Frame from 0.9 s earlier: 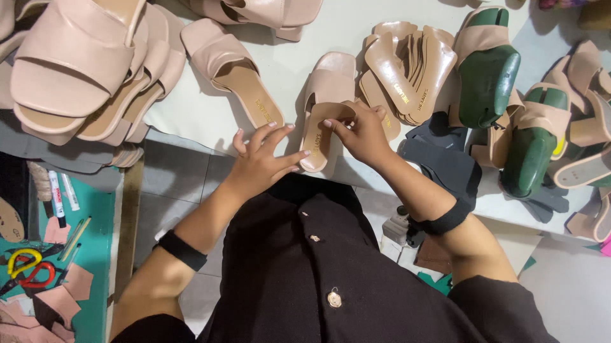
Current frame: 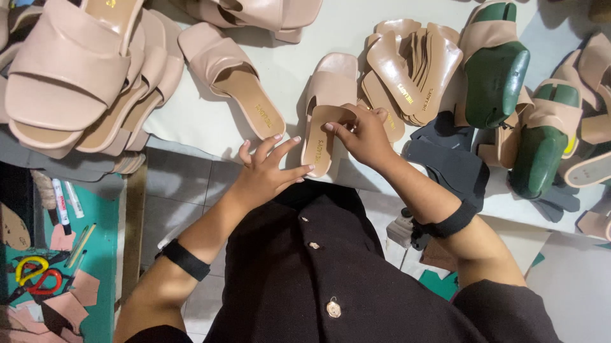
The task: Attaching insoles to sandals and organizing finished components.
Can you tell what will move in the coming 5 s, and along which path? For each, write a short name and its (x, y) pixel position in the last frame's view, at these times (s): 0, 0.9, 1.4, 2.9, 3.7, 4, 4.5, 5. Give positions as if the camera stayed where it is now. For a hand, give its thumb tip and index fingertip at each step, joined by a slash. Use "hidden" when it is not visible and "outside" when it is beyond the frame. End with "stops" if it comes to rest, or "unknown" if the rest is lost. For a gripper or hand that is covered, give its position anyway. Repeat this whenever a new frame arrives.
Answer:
left hand: (301, 179)/(309, 170) (305, 177)/(314, 167) (307, 186)/(312, 172) (305, 185)/(311, 166) (305, 177)/(314, 161) (303, 177)/(310, 170) (306, 168)/(289, 140) (305, 171)/(283, 105)
right hand: (325, 128)/(334, 123) (331, 122)/(337, 116) (335, 128)/(339, 116) (331, 121)/(335, 115) (321, 140)/(317, 117) (316, 133)/(317, 110) (313, 168)/(307, 153) (310, 172)/(323, 111)

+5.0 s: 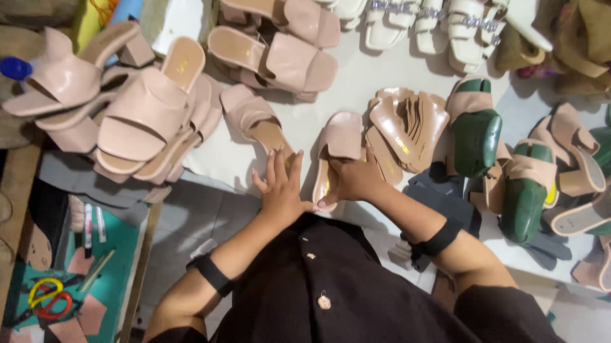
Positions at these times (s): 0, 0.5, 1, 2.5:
tan insole with gold logo: (326, 177) (328, 171) (333, 175) (320, 163)
left hand: (317, 209)/(299, 153) (319, 211)/(296, 158) (314, 212)/(303, 174) (325, 207)/(328, 194)
right hand: (323, 211)/(331, 156) (324, 205)/(321, 171) (338, 213)/(322, 204) (326, 171)/(329, 148)

